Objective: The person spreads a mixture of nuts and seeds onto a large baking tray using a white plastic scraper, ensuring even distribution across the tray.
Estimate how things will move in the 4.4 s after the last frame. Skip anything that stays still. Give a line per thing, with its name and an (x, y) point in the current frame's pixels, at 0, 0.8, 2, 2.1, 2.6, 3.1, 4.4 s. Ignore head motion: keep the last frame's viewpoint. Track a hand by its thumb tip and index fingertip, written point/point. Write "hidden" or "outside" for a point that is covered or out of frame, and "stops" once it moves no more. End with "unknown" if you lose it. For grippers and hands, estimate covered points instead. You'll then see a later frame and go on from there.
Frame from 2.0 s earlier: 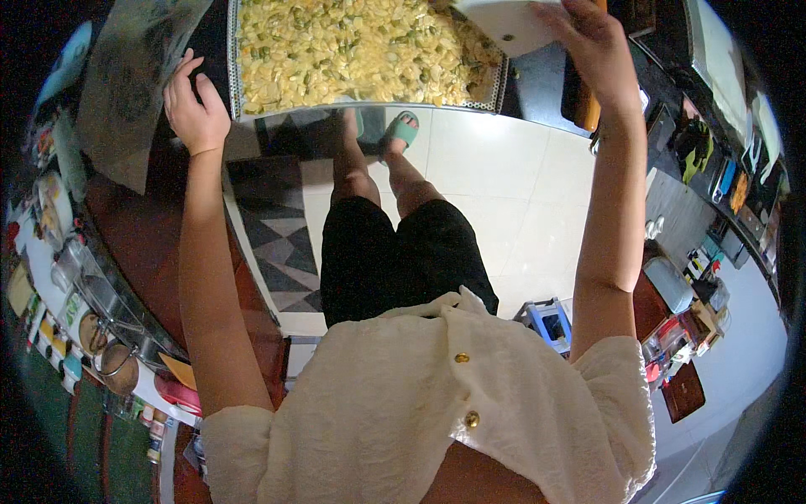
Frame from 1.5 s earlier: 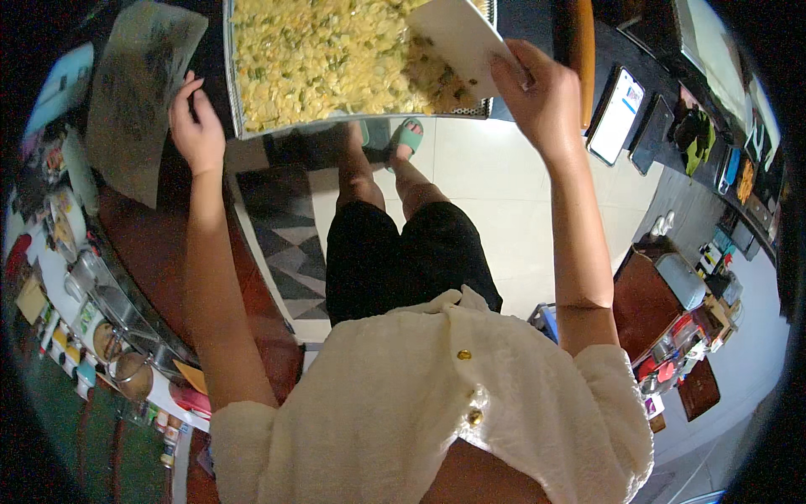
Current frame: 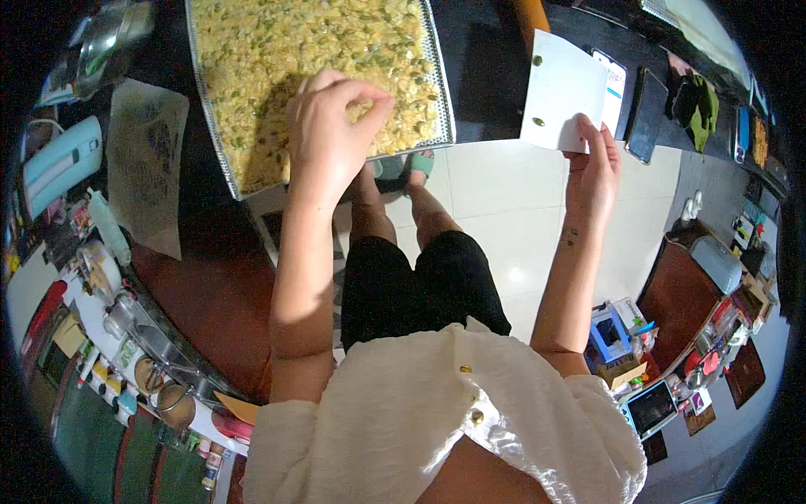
white plastic scraper: (563, 92) (423, 86) (405, 79) (403, 79) (400, 70) (413, 66) (501, 60)
left hand: (388, 100)/(380, 95) (361, 121)/(359, 115) (284, 114)/(277, 133) (242, 116)/(249, 138) (196, 144)/(197, 152) (187, 150)/(197, 158) (192, 148)/(202, 143)
right hand: (583, 122)/(578, 116) (458, 106)/(461, 102) (433, 94)/(442, 90) (431, 91)/(439, 86) (427, 84)/(435, 76) (447, 72)/(451, 69) (524, 81)/(522, 79)

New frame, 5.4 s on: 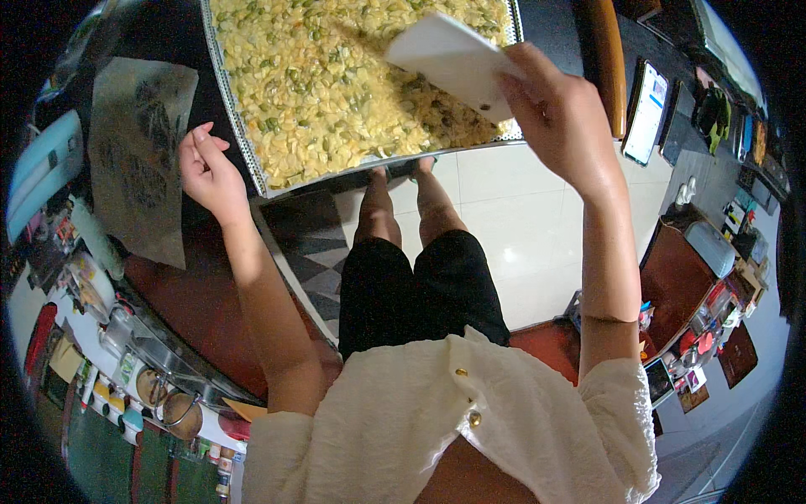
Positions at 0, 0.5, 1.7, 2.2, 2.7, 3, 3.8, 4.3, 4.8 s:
white plastic scraper: (456, 64) (489, 55) (473, 68) (600, 78) (550, 79) (545, 69) (603, 79) (540, 106) (554, 132)
left hand: (200, 132)/(211, 125) (201, 130)/(211, 123) (198, 131)/(211, 126) (198, 132)/(210, 130) (199, 132)/(211, 130) (199, 133)/(211, 127) (409, 77)/(412, 59) (266, 130)/(265, 111) (224, 157)/(220, 143)
right hand: (516, 84)/(515, 60) (555, 76)/(543, 59) (523, 67)/(516, 43) (614, 103)/(610, 96) (562, 108)/(571, 105) (554, 102)/(564, 98) (614, 109)/(617, 106) (554, 146)/(565, 138) (569, 162)/(580, 152)

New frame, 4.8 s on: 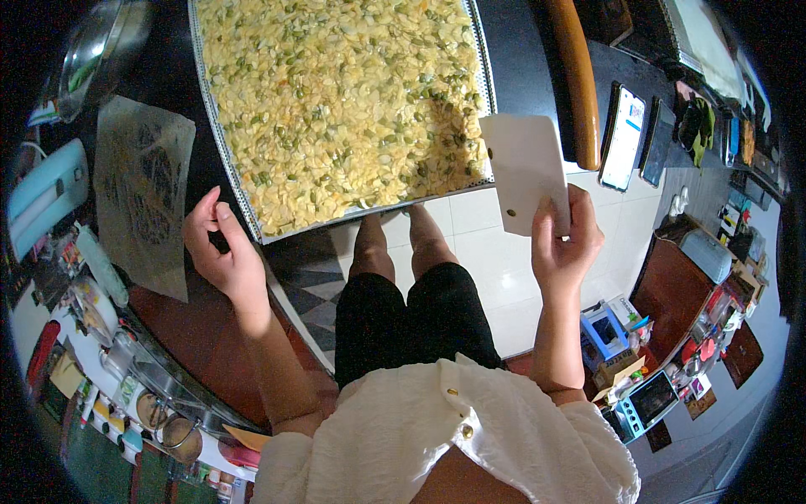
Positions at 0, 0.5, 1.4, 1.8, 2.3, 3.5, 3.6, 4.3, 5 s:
white plastic scraper: (526, 173) (529, 176) (534, 164) (524, 139) (512, 105) (505, 41) (505, 34) (477, 35) (488, 32)
left hand: (223, 206)/(219, 192) (206, 201)/(203, 187) (209, 186)/(203, 174) stops
right hand: (541, 201)/(552, 190) (547, 203)/(555, 192) (548, 193)/(558, 185) (527, 174)/(540, 167) (526, 135)/(537, 129) (518, 60)/(529, 59) (517, 53)/(529, 52) (500, 60)/(512, 54) (540, 38)/(535, 36)

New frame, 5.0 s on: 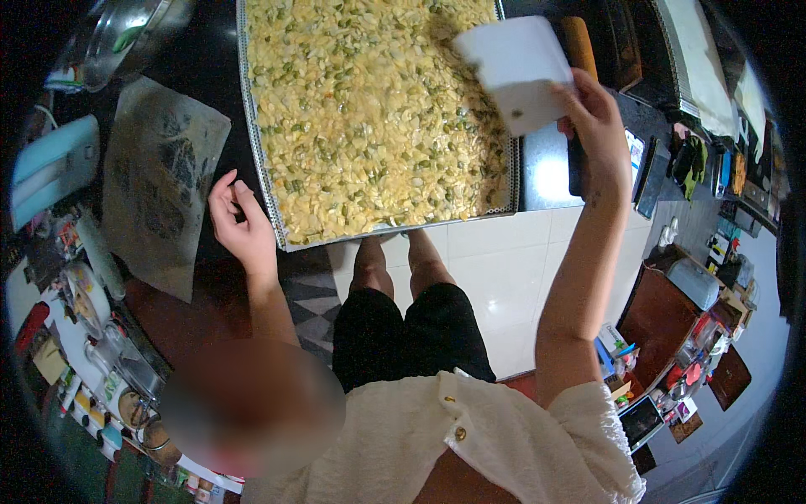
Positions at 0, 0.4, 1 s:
white plastic scraper: (519, 73) (491, 22) (479, 161)
right hand: (564, 85)/(558, 82) (509, 0)/(519, 8) (520, 189)/(509, 165)

